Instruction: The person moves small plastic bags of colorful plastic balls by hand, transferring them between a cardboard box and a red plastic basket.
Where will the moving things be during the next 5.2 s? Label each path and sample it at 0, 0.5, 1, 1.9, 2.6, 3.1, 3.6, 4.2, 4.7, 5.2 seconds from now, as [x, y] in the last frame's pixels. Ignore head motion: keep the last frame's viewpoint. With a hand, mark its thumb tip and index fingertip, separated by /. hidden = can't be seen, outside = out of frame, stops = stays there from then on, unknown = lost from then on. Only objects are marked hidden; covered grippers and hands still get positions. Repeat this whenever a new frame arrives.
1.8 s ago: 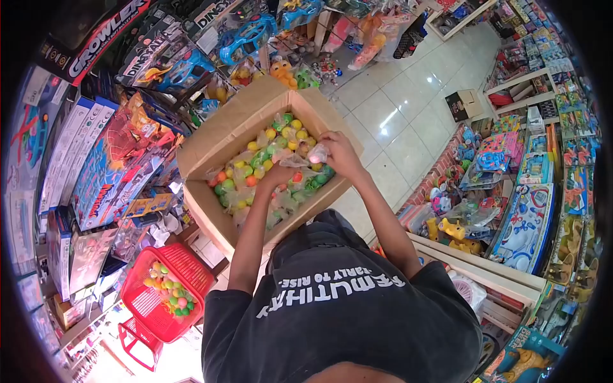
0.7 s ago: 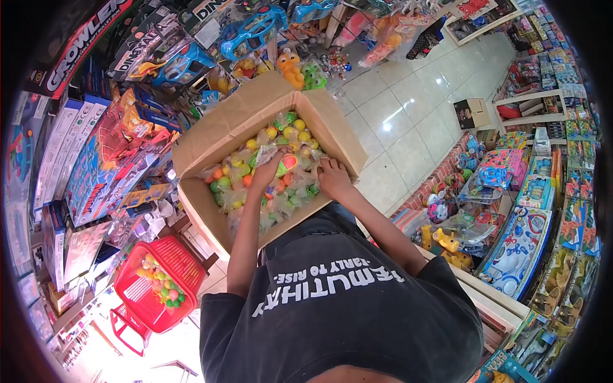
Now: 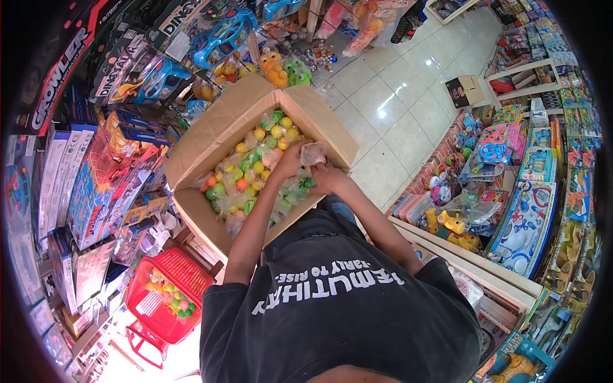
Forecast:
left hand: [315, 157]/[315, 143] [307, 159]/[308, 145] [299, 164]/[298, 146] [282, 200]/[293, 204] [298, 257]/[299, 257] [287, 277]/[285, 274] [262, 310]/[264, 307] [199, 344]/[196, 339] [166, 306]/[163, 299] [174, 286]/[171, 280]
right hand: [310, 192]/[314, 167] [315, 193]/[318, 165] [323, 182]/[321, 169] [350, 189]/[343, 187] [333, 235]/[334, 235] [323, 240]/[325, 239] [276, 278]/[277, 274] [199, 337]/[199, 335] [181, 285]/[179, 277] [163, 264]/[171, 264]

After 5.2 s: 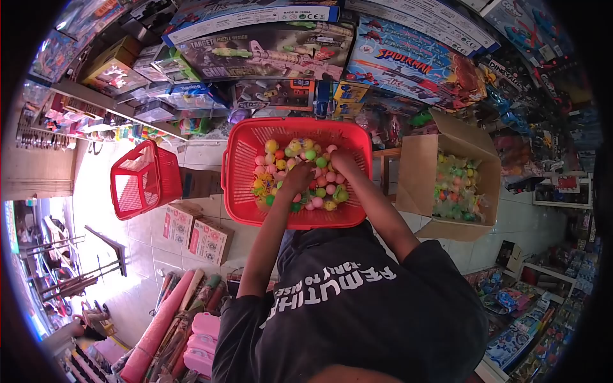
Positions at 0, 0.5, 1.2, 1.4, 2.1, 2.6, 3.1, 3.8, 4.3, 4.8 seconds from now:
small bag of yellow balls: [302, 146] [302, 146] [303, 145] [304, 146] [307, 147] [303, 146] [304, 160] [386, 211] [441, 245] [461, 230]
small bag of pink balls: [334, 149] [333, 150] [331, 151] [330, 152] [331, 154] [331, 154] [324, 185] [406, 234] [463, 267] [491, 256]
left hand: [314, 173]/[314, 165] [315, 166]/[313, 154] [305, 158]/[302, 148] [306, 160]/[305, 150] [311, 163]/[309, 153] [312, 159]/[313, 155] [320, 182]/[326, 177] [397, 227]/[395, 226] [452, 251]/[450, 250] [471, 228]/[470, 227]
right hand: [332, 148]/[331, 157] [334, 159]/[333, 154] [331, 154]/[332, 153] [327, 154]/[328, 156] [324, 157]/[332, 148] [330, 159]/[339, 148] [332, 198]/[341, 179] [408, 239]/[413, 234] [460, 267]/[461, 265] [486, 257]/[487, 253]

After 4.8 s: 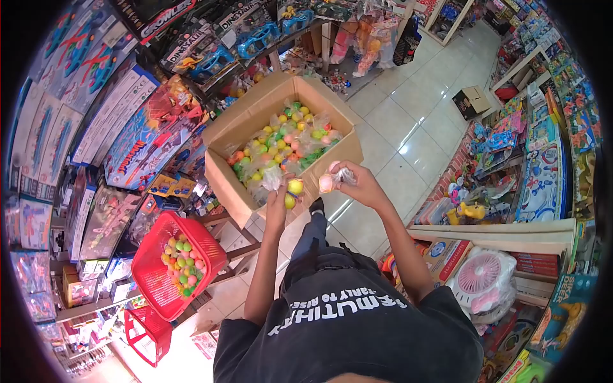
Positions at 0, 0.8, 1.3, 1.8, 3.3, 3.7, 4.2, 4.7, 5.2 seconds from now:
small bag of yellow balls: [288, 190] [277, 132] [284, 115] [306, 108] [304, 113] [303, 105] hidden hidden hidden
small bag of pink balls: [332, 178] [308, 120] [313, 116] [318, 116] [314, 119] [314, 109] hidden hidden hidden
left hand: [283, 181]/[294, 176] [275, 128]/[280, 129] [284, 116]/[286, 115] [310, 111]/[306, 105] [299, 123]/[297, 115] [302, 146]/[309, 146] [325, 232]/[323, 232] [309, 275]/[311, 275] [278, 310]/[279, 306]
right hand: [336, 182]/[335, 175] [310, 122]/[311, 118] [314, 137]/[311, 126] [317, 136]/[313, 126] [318, 146]/[316, 124] [347, 143]/[346, 147] [351, 204]/[355, 203] [334, 220]/[339, 218] [281, 274]/[282, 267]

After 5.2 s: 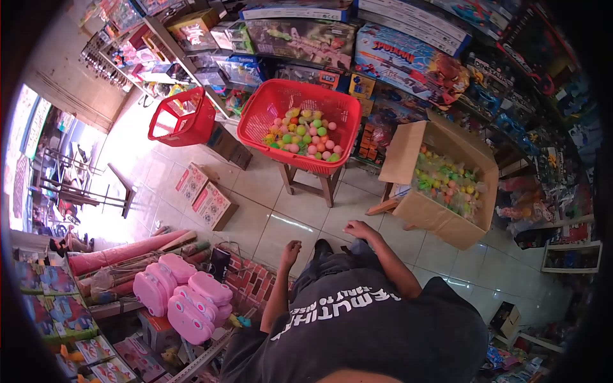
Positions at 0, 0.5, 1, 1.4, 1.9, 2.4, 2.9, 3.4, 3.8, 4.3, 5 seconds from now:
bagged bunch of yellow balls: [301, 113] [301, 113] [301, 113] [301, 113] [289, 107] [290, 110] [286, 116] [284, 117] [290, 111] [311, 129] [405, 189]
left hand: [300, 243]/[301, 242] [277, 161]/[279, 158] [301, 121]/[299, 113] [308, 126]/[305, 111] [297, 116]/[296, 107] [287, 112]/[286, 111] [268, 117]/[268, 114] [270, 116]/[272, 117] [272, 108]/[279, 112] [312, 126]/[318, 123] [409, 186]/[413, 178]
right hand: [343, 232]/[347, 230] [314, 142]/[310, 148] [313, 120]/[320, 115] [312, 118]/[320, 115] [313, 112]/[314, 120] [297, 110]/[293, 119] [287, 114]/[285, 111] [289, 110]/[289, 106] [297, 101]/[301, 99] [322, 119]/[326, 115] [415, 192]/[420, 186]

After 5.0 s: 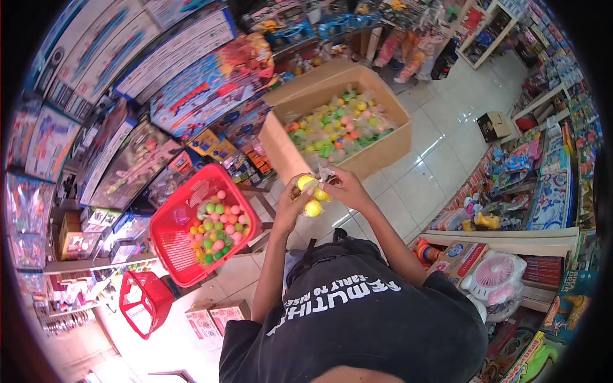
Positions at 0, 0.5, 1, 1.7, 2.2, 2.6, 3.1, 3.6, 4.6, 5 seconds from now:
bagged bunch of yellow balls: [312, 192] [375, 171] [371, 122] [338, 105] [353, 93] [362, 90] [359, 95] [354, 97] stops
left hand: [312, 190]/[308, 177] [377, 174]/[370, 158] [370, 119]/[365, 112] [333, 96]/[333, 97] [346, 90]/[346, 81] [360, 93]/[363, 81] [352, 103]/[351, 102] [351, 105]/[350, 101] [374, 180]/[377, 185] [339, 241]/[341, 241]
right hand: [321, 187]/[320, 177] [386, 162]/[384, 154] [383, 114]/[380, 109] [363, 100]/[356, 95] [365, 115]/[361, 98] [365, 115]/[363, 99] [367, 119]/[365, 98] [364, 117]/[361, 95] [400, 169]/[398, 174] [388, 202]/[388, 202]

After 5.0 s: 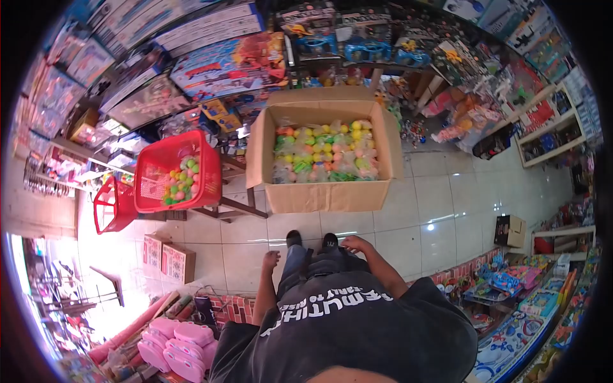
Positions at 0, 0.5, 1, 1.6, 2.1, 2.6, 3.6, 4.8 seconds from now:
small bag of green balls: hidden hidden hidden [177, 202] [177, 202] [175, 201] [149, 174] [146, 180]
left hand: [277, 251]/[280, 252] [247, 262]/[251, 261] [210, 271]/[215, 271] [142, 204]/[144, 199] [175, 196]/[178, 196] [175, 194]/[178, 195] [147, 173]/[150, 171] [146, 181]/[149, 180]
right hand: [338, 244]/[341, 245] [307, 239]/[310, 240] [222, 244]/[223, 240] [170, 195]/[171, 190] [190, 199]/[190, 190] [187, 199]/[190, 189] [163, 166]/[164, 168] [182, 203]/[180, 194]

